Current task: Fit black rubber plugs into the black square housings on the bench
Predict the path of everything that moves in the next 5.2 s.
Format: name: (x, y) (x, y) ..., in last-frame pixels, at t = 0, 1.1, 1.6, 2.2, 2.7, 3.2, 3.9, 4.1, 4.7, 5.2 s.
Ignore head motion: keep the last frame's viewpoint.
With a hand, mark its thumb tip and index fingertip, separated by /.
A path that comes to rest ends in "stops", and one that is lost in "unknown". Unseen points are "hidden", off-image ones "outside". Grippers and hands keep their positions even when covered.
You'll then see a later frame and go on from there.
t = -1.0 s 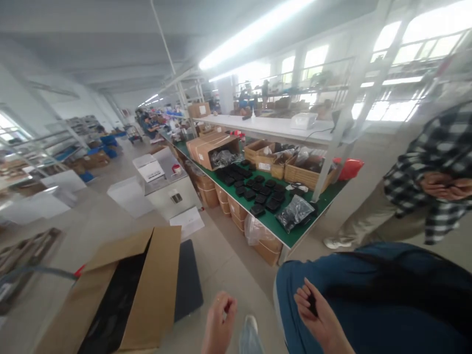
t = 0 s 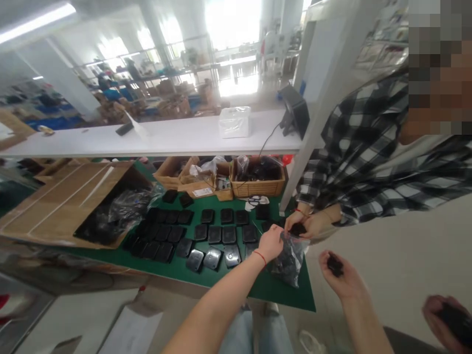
clear plastic bag of black plugs: (290, 259) (295, 270) (297, 265) (232, 226) (206, 193) (204, 196) stops
left hand: (280, 241)/(285, 235) (285, 250)/(290, 254) (287, 258)/(286, 258) (198, 209)/(201, 211) (192, 190)/(194, 191) (185, 238)/(186, 237) (139, 267)/(141, 270) (131, 254)/(134, 257) (162, 211)/(164, 211) (161, 213)/(163, 214)

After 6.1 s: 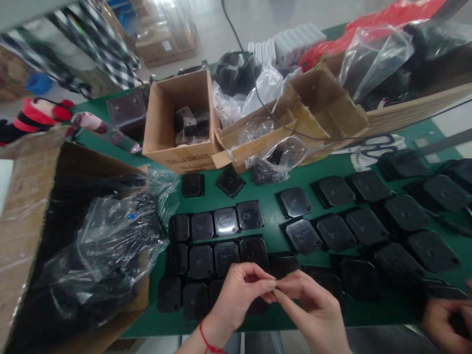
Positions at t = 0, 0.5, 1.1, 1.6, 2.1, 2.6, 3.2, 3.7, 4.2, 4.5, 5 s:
small black rubber plug: (276, 285) (242, 272) (264, 275) (288, 276) (316, 276) (333, 287) (394, 277) (397, 240) (340, 212) (314, 209) (313, 212)
left hand: (282, 285)/(276, 287) (245, 272)/(242, 276) (260, 277)/(260, 270) (304, 272)/(283, 274) (327, 276)/(305, 275) (315, 299)/(311, 289) (421, 275)/(373, 281) (422, 230)/(386, 250) (307, 219)/(291, 199) (310, 219)/(293, 193) (311, 218)/(295, 194)
right hand: (277, 292)/(278, 298) (242, 280)/(250, 282) (270, 274)/(270, 265) (293, 283)/(287, 280) (318, 280)/(308, 277) (353, 299)/(333, 280) (406, 292)/(383, 283) (408, 245)/(383, 234) (348, 216)/(341, 211) (320, 210)/(316, 211) (319, 211)/(317, 215)

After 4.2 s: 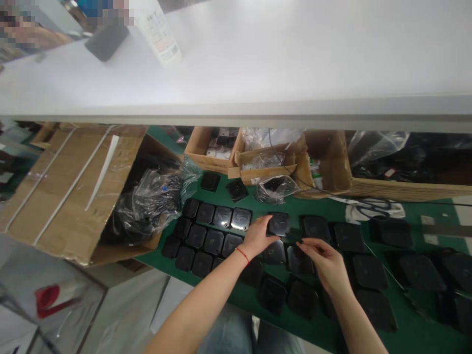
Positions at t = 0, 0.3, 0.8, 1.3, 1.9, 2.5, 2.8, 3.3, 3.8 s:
small black rubber plug: (299, 242) (288, 233) (288, 235) hidden hidden hidden hidden hidden hidden
small black rubber plug: hidden hidden hidden hidden hidden (383, 331) (391, 336) (386, 332) (348, 285)
left hand: (278, 238)/(274, 219) (284, 239)/(280, 215) (285, 239)/(281, 216) (285, 240)/(280, 215) (312, 248)/(312, 260) (393, 334)/(392, 346) (387, 333)/(393, 348) (381, 331)/(390, 350) (340, 286)/(334, 258)
right hand: (301, 246)/(303, 242) (292, 236)/(289, 235) (292, 236)/(290, 239) (290, 231)/(290, 235) (338, 255)/(329, 242) (398, 342)/(381, 328) (406, 348)/(391, 334) (399, 343)/(391, 334) (355, 288)/(350, 286)

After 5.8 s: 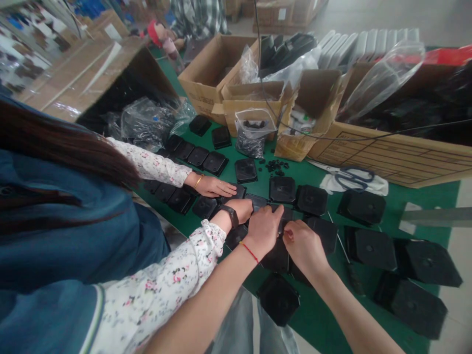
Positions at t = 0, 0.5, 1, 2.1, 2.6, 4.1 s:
small black rubber plug: hidden (279, 255) (305, 316) (321, 285) (319, 283) (318, 289)
left hand: (275, 229)/(281, 207) (275, 227)/(296, 246) (313, 317)/(304, 321) (306, 284)/(318, 256) stops
right hand: (291, 232)/(286, 236) (293, 266)/(287, 257) (311, 331)/(307, 325) (323, 290)/(318, 285) (324, 287)/(318, 288) (321, 295)/(315, 287)

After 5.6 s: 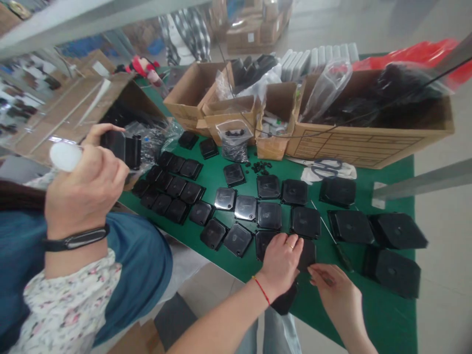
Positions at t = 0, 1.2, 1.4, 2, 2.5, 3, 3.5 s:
small black rubber plug: hidden (250, 219) (265, 276) (278, 328) (280, 339) (281, 328) (272, 324)
left hand: (299, 266)/(311, 245) (248, 261)/(245, 255) (255, 269)/(258, 269) (284, 332)/(273, 327) (286, 343)/(275, 337) (284, 334)/(275, 326) (271, 326)/(265, 319)
right hand: (311, 269)/(310, 272) (252, 217)/(251, 218) (266, 278)/(262, 280) (281, 337)/(277, 332) (280, 346)/(280, 345) (280, 339)/(283, 339) (275, 330)/(275, 327)

